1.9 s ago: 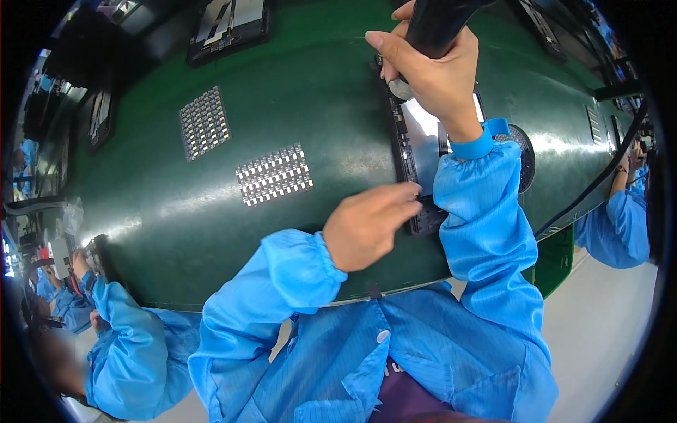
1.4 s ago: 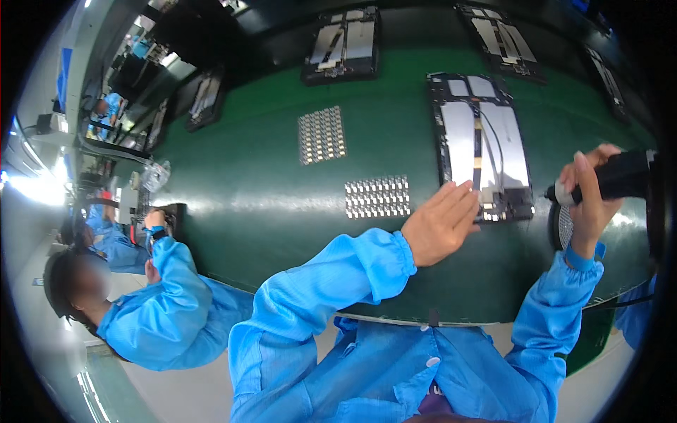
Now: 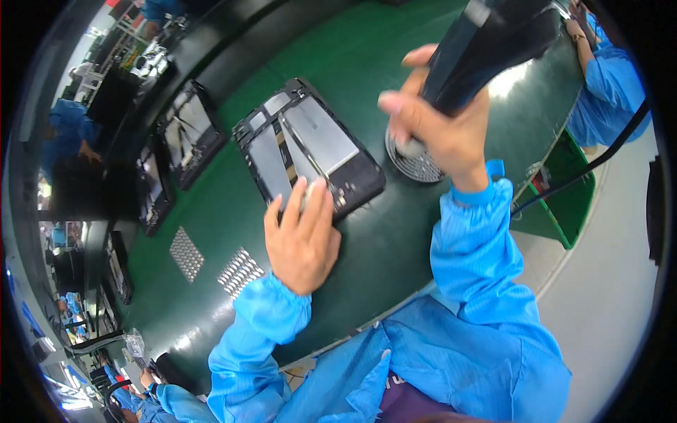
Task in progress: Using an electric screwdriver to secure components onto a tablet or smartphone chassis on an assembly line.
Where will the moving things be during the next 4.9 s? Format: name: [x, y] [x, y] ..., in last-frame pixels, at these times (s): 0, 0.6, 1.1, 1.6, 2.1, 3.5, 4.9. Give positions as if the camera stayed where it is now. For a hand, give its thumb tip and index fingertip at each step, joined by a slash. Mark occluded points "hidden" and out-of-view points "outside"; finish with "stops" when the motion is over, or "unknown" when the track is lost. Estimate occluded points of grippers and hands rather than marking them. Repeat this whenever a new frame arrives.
black electric screwdriver: [481, 53] [461, 51] [457, 45] [273, 100] [248, 131] [479, 95] [214, 147]
open tablet chassis: [307, 153] [344, 186] [345, 190] [345, 190] [350, 195] [333, 203] [333, 203]
panel of small circuit boards: [241, 274] [241, 274] [241, 274] [241, 274] [241, 274] [249, 273] [270, 265]
left hand: [321, 226]/[327, 192] [342, 239]/[343, 229] [301, 238]/[299, 231] [287, 196]/[286, 195] [292, 198]/[289, 195] [236, 286]/[221, 275] [233, 273]/[228, 267]
right hand: [385, 101]/[401, 63] [407, 77]/[418, 53] [404, 75]/[416, 53] [239, 166]/[235, 124] [230, 196]/[223, 163] [405, 131]/[420, 95] [201, 192]/[204, 162]

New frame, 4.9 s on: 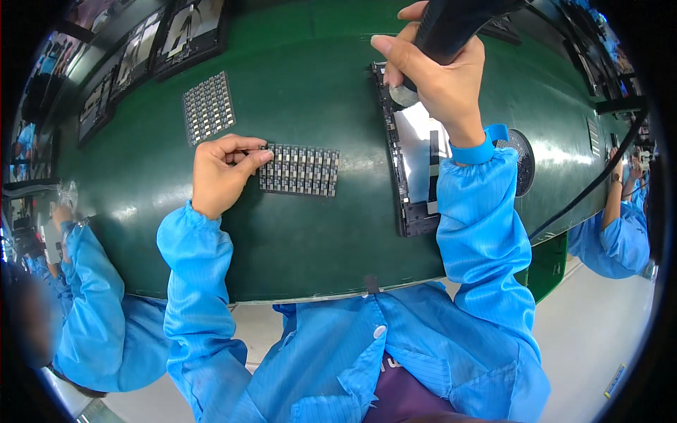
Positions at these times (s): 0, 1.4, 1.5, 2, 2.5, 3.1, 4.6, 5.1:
black electric screwdriver: [450, 26] [456, 27] [454, 29] [444, 30] [459, 27] [534, 133] [576, 148] [570, 144]
open tablet chassis: [425, 150] [425, 150] [425, 150] [425, 150] [424, 142] outside stops
open tablet chassis: hidden [579, 57] [579, 57] [579, 57] [579, 57] [579, 57] [443, 142] [437, 144]
panel of small circuit boards: [299, 170] [290, 158] stops
left hand: [266, 154]/[263, 144] [361, 132]/[360, 120] [326, 129]/[330, 117] [348, 176]/[369, 161] [423, 228]/[431, 202] [345, 58]/[349, 41] [403, 231]/[417, 203] [386, 170]/[394, 162]
right hand: [384, 39]/[404, 22] [376, 52]/[394, 25] [377, 49]/[393, 25] [374, 52]/[391, 30] [396, 40]/[415, 22] [467, 133]/[484, 109] [548, 130]/[562, 125] [536, 126]/[549, 119]

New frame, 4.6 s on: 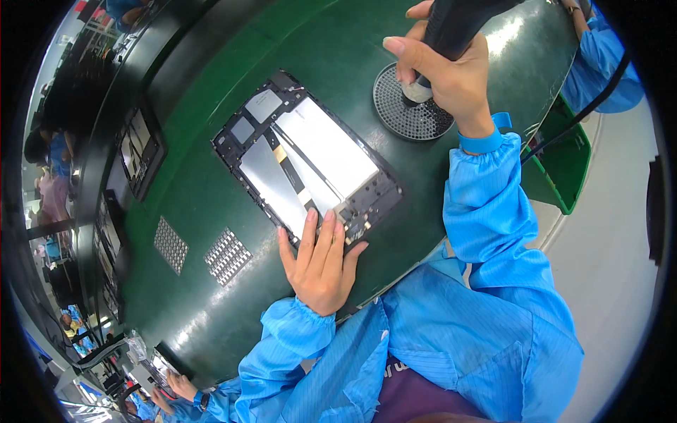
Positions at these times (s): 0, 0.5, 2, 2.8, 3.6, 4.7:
black electric screwdriver: [457, 23] [450, 24] [179, 118] [179, 123] [172, 141] [459, 21]
open tablet chassis: [307, 164] [311, 164] [313, 176] [315, 179] [300, 176] [300, 176]
left hand: [353, 248]/[338, 224] [278, 229]/[278, 219] [255, 174]/[242, 170] [256, 173]/[248, 167] [235, 267]/[212, 257] [226, 246]/[224, 250]
right hand: [397, 42]/[417, 14] [386, 50]/[399, 24] [168, 185]/[163, 145] [182, 187]/[167, 161] [171, 139]/[186, 169] [511, 28]/outside

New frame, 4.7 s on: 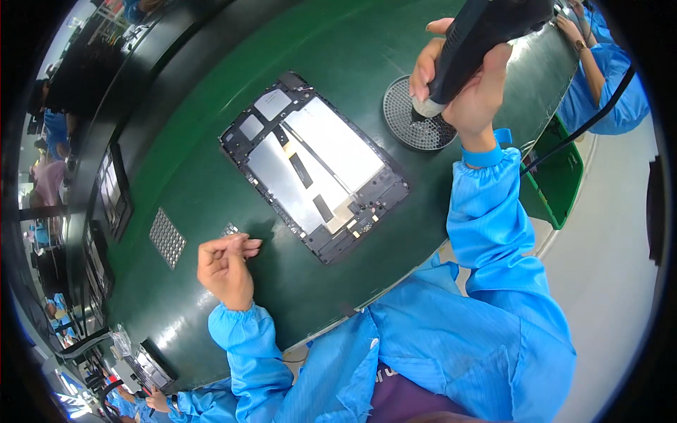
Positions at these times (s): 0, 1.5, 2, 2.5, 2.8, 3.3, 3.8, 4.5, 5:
black electric screwdriver: [474, 42] [210, 114] [203, 98] [193, 112] [189, 129] [488, 8] [471, 21] [465, 39] [469, 34]
open tablet chassis: [314, 167] [314, 167] [314, 167] [314, 167] [314, 167] [304, 154] [192, 72] stops
round perforated screw tray: [421, 113] [421, 113] [421, 113] [421, 113] [421, 113] [421, 113] [421, 113] [401, 152] [382, 112]
left hand: [233, 238]/[231, 241] [276, 214]/[272, 207] [273, 213]/[276, 204] [280, 217]/[281, 205] [278, 215]/[284, 205] [348, 243]/[336, 215] [189, 119]/[175, 108] [407, 184]/[400, 102] [395, 138]/[369, 59]
right hand: [516, 51]/[420, 18] [226, 60]/[184, 96] [211, 71]/[181, 105] [197, 107]/[183, 123] [187, 123]/[178, 124] [517, 12]/outside [480, 12]/[461, 16] [488, 15]/[467, 21] [486, 20]/[457, 17]

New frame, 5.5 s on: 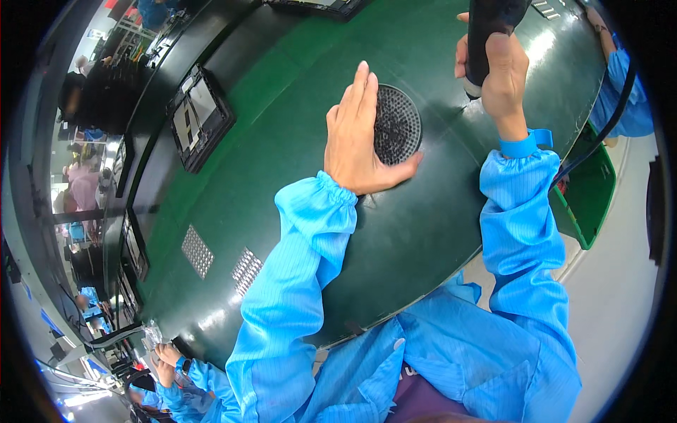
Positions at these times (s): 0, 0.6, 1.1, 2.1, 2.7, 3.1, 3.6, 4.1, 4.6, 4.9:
black electric screwdriver: [489, 32] [483, 10] [466, 2] outside outside outside outside [451, 34] [427, 33] [426, 35]
open tablet chassis: [317, 5] [317, 5] [317, 5] outside [295, 122] [329, 212] [330, 197] [335, 212] [339, 204] [339, 203]
round perforated screw tray: [385, 125] [375, 70] [426, 148] stops
left hand: [406, 149]/[364, 71] [407, 95]/[355, 32] [366, 105]/[346, 111] [309, 29]/[308, 12] [294, 205]/[287, 164] [373, 293]/[357, 275] [379, 282]/[365, 262] [272, 210]/[245, 188] [234, 158]/[228, 148] [231, 196]/[229, 186]
right hand: [490, 30]/[460, 18] [437, 32]/[457, 24] [452, 17]/[468, 1] [432, 24]/outside [433, 14]/outside [423, 21]/[446, 9] [421, 27]/[446, 7] [380, 79]/[395, 45] [362, 82]/[376, 51] [362, 89]/[375, 60]

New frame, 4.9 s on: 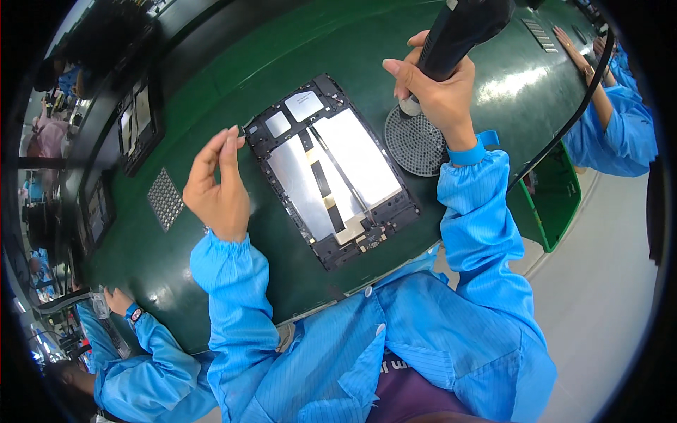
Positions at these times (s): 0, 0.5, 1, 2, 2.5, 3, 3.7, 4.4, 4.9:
black electric screwdriver: [457, 37] [480, 43] [313, 53] [243, 89] [245, 98] [259, 93] [263, 94] [384, 46] [484, 55]
panel of small circuit boards: [219, 222] [219, 222] [219, 222] [219, 222] [219, 222] [234, 217] [243, 211] [239, 214] [234, 215]
left hand: [226, 142]/[226, 132] [264, 202]/[260, 195] [277, 162]/[274, 160] [279, 165]/[274, 169] [269, 177]/[260, 174] [244, 225]/[216, 208] [224, 213]/[221, 187] [210, 223]/[201, 188] [247, 201]/[237, 187]
right hand: [389, 65]/[406, 45] [405, 55]/[423, 29] [249, 127]/[243, 71] [214, 157]/[210, 121] [220, 165]/[214, 127] [225, 166]/[225, 98] [231, 153]/[224, 115] [287, 86]/[298, 30] [413, 69]/[432, 45]

